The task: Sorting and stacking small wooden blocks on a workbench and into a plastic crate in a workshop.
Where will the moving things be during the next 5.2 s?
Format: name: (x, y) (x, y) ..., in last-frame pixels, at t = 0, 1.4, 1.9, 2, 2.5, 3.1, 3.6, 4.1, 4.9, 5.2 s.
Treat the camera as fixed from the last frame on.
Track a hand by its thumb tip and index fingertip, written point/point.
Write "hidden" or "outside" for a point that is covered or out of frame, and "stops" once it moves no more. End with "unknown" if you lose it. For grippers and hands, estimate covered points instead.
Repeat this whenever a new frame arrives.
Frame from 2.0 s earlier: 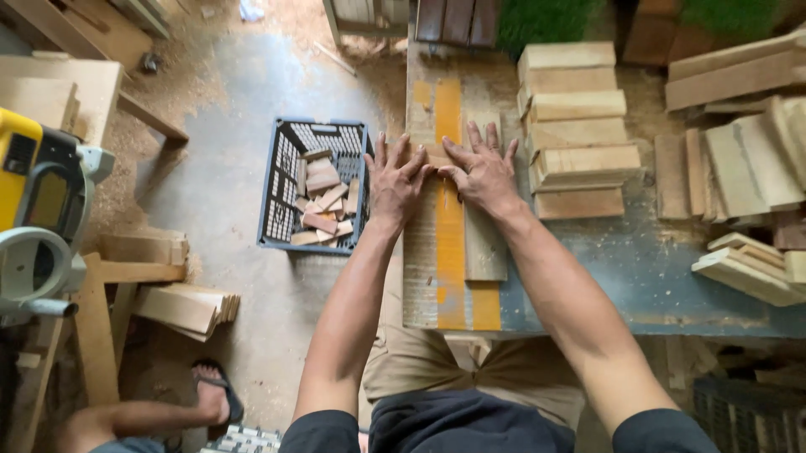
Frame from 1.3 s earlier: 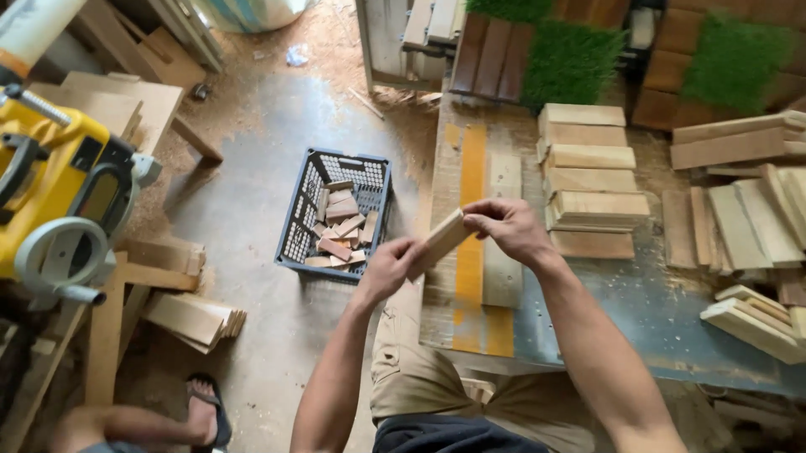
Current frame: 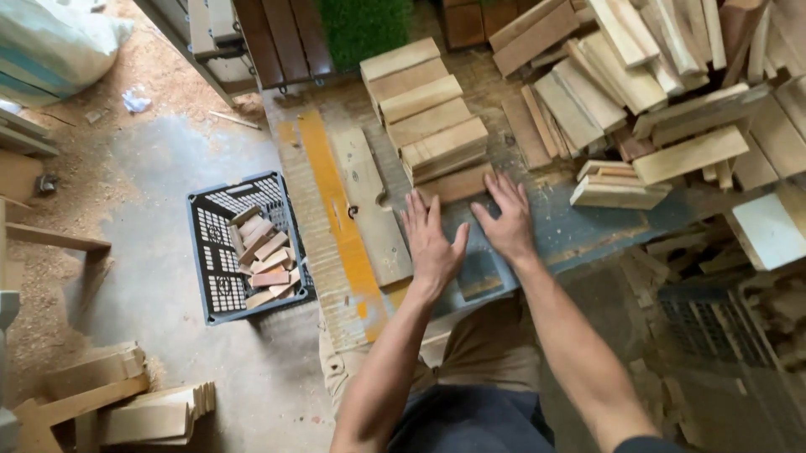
reddish-tan wooden block: (455, 185) (325, 248) (324, 223) (323, 220) (314, 179) (339, 275) (326, 265) (324, 276) (336, 249) (334, 226)
left hand: (467, 226)/(436, 196) (330, 255)/(318, 242) (326, 235)/(313, 220) (325, 232)/(311, 217) (314, 189)/(303, 179) (311, 263)/(317, 274) (323, 273)/(307, 257) (294, 299)/(284, 290) (327, 263)/(319, 249) (321, 241)/(312, 226)
right hand: (473, 204)/(487, 174) (337, 258)/(335, 234) (333, 237)/(327, 211) (331, 233)/(327, 207) (318, 193)/(310, 169) (355, 291)/(341, 254) (336, 305)/(327, 255) (349, 279)/(337, 269) (340, 261)/(334, 235) (338, 239)/(332, 213)

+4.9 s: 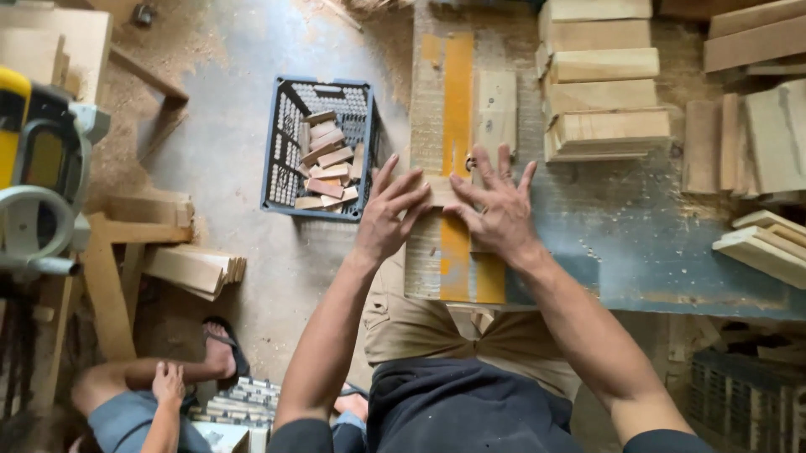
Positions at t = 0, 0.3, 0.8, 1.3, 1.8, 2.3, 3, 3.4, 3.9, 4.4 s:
reddish-tan wooden block: (437, 191) (442, 169) (445, 136) (441, 105) (440, 168) (438, 173) (321, 159) stops
light tan wooden block: (612, 127) (612, 127) (612, 127) (612, 127) (612, 127) (612, 127) (612, 127) (605, 137) (433, 214) (437, 212)
left hand: (432, 204)/(429, 187) (432, 179)/(430, 160) (434, 147)/(431, 131) (430, 121)/(424, 111) (388, 180)/(405, 172) (384, 202)/(390, 195) (492, 191)/(486, 167) (577, 173)/(580, 128) (404, 209)/(385, 187) (413, 202)/(402, 178)
right hand: (447, 208)/(449, 178) (450, 183)/(453, 153) (452, 152)/(453, 122) (465, 129)/(459, 100) (492, 195)/(496, 159) (510, 184)/(513, 175) (637, 171)/(670, 142) (624, 175)/(659, 139) (468, 218)/(476, 203) (448, 230)/(458, 202)

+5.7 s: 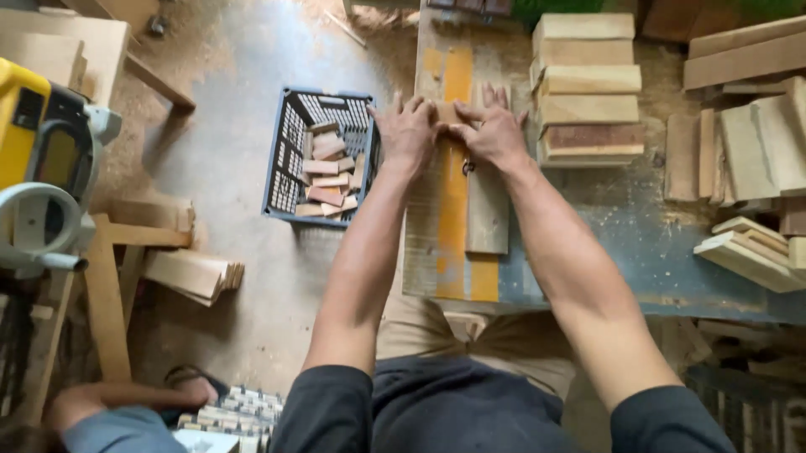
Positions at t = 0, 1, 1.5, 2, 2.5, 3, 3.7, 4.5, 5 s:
light tan wooden block: (447, 115) (422, 223) (433, 211) (439, 169) (442, 128) (441, 113) (475, 194) (317, 161) (342, 192)
left hand: (447, 122)/(434, 118) (422, 228)/(378, 219) (434, 225)/(430, 202) (437, 178)/(432, 155) (439, 136)/(434, 116) (445, 127)/(438, 108) (423, 213)/(433, 188) (347, 190)/(321, 183) (585, 187)/(560, 132)
right hand: (449, 125)/(454, 102) (439, 249)/(440, 217) (440, 227)/(441, 197) (444, 182)/(444, 154) (443, 141)/(445, 113) (484, 145)/(494, 108) (530, 189)/(525, 177) (545, 210)/(546, 198) (609, 170)/(642, 129)

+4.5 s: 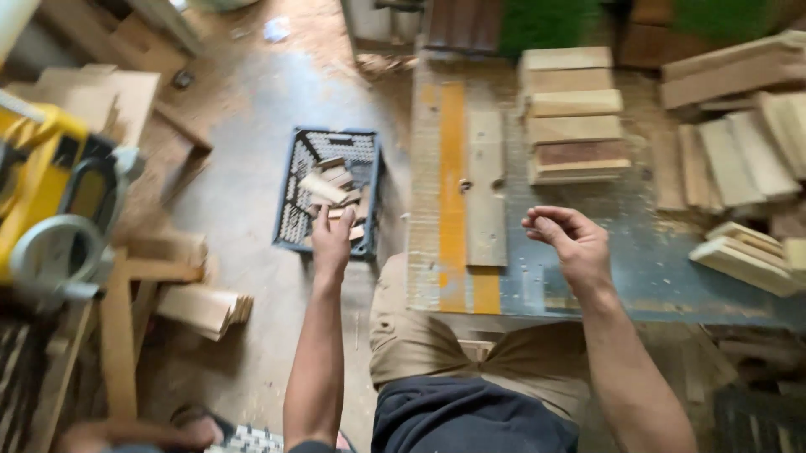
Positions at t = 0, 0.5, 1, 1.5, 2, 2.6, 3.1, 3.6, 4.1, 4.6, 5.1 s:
light tan wooden block: (324, 190) (348, 218) stops
dark red-brown wooden block: (582, 154) (581, 155) (451, 224) (428, 236) (435, 203) (433, 159) (424, 153) (422, 241) (438, 237) (439, 192) (441, 143)
left hand: (351, 209)/(327, 205) (574, 198)/(547, 149) (438, 239)/(417, 211) (427, 249)/(404, 226) (429, 215)/(418, 196) (432, 169)/(419, 151) (431, 169)/(417, 173) (406, 229)/(380, 216) (431, 246)/(426, 226) (434, 201)/(426, 182) (437, 149)/(432, 133)
right hand: (536, 219)/(536, 209) (595, 182)/(622, 144) (474, 245)/(481, 231) (441, 255)/(449, 218) (441, 215)/(444, 188) (443, 172)/(446, 149) (454, 174)/(467, 144) (439, 261)/(446, 228) (443, 252)/(447, 221) (442, 205)/(447, 177) (445, 151)/(448, 124)

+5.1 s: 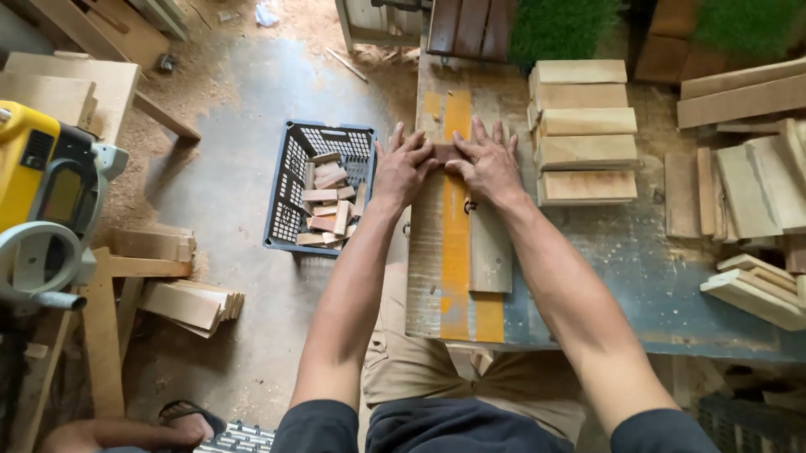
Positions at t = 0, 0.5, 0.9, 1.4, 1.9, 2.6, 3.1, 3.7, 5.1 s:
dark red-brown wooden block: (443, 154) (448, 134) (410, 216) (313, 207) hidden hidden hidden hidden hidden
bundle of pale wooden slats: (757, 292) (757, 292) (757, 292) (757, 292) (748, 291) (639, 277) (628, 281) (589, 222) (589, 217)
left hand: (439, 161)/(434, 143) (438, 152)/(435, 127) (388, 208)/(397, 212) (325, 206)/(301, 207) (590, 295)/(592, 266) (627, 302)/(621, 233) (601, 295)/(605, 241) (580, 251)/(552, 200) (785, 312)/(792, 254)
right hand: (448, 165)/(451, 136) (457, 152)/(459, 124) (457, 218)/(455, 187) (523, 263)/(526, 236) (747, 312)/(768, 263) (655, 312)/(704, 267) (650, 314)/(699, 270) (623, 228)/(637, 225) outside

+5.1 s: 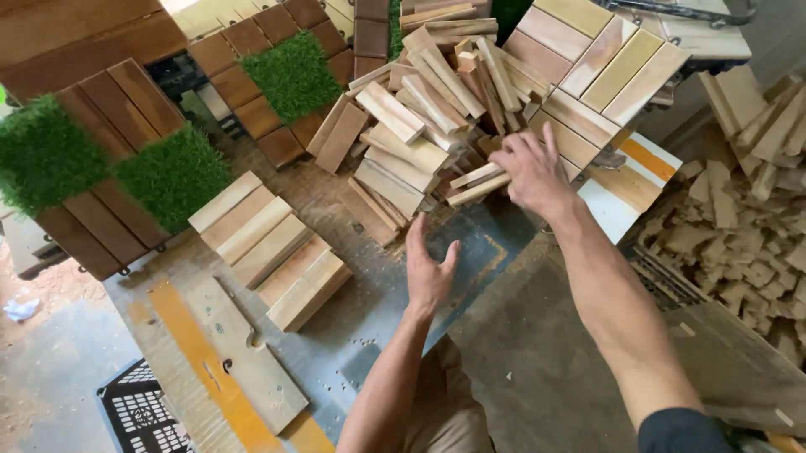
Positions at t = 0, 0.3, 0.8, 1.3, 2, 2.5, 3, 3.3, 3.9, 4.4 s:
bundle of yellowish and grey wooden slats: (481, 184) (432, 250) (449, 237) (453, 226) (435, 239) (431, 251) (415, 257) (368, 307) (265, 273) (270, 281)
tan wooden slat: (524, 73) (524, 73) (525, 70) (536, 72) (435, 223) (427, 236) (410, 242) (365, 291) hidden hidden
left hand: (457, 246)/(422, 213) (446, 272)/(401, 241) (437, 265)/(414, 237) (437, 257)/(416, 225) (430, 278)/(390, 218) (416, 281)/(386, 235) (413, 291)/(374, 249) (369, 331)/(324, 313) (258, 282)/(235, 293) (252, 288)/(248, 307)
right hand: (519, 183)/(497, 164) (450, 269)/(436, 242) (526, 111)/(532, 70) (551, 106)/(556, 82) (475, 232)/(461, 211) (459, 273)/(451, 218) (456, 275)/(441, 224) (413, 315)/(406, 255) (287, 244)/(309, 237) (286, 254)/(307, 248)

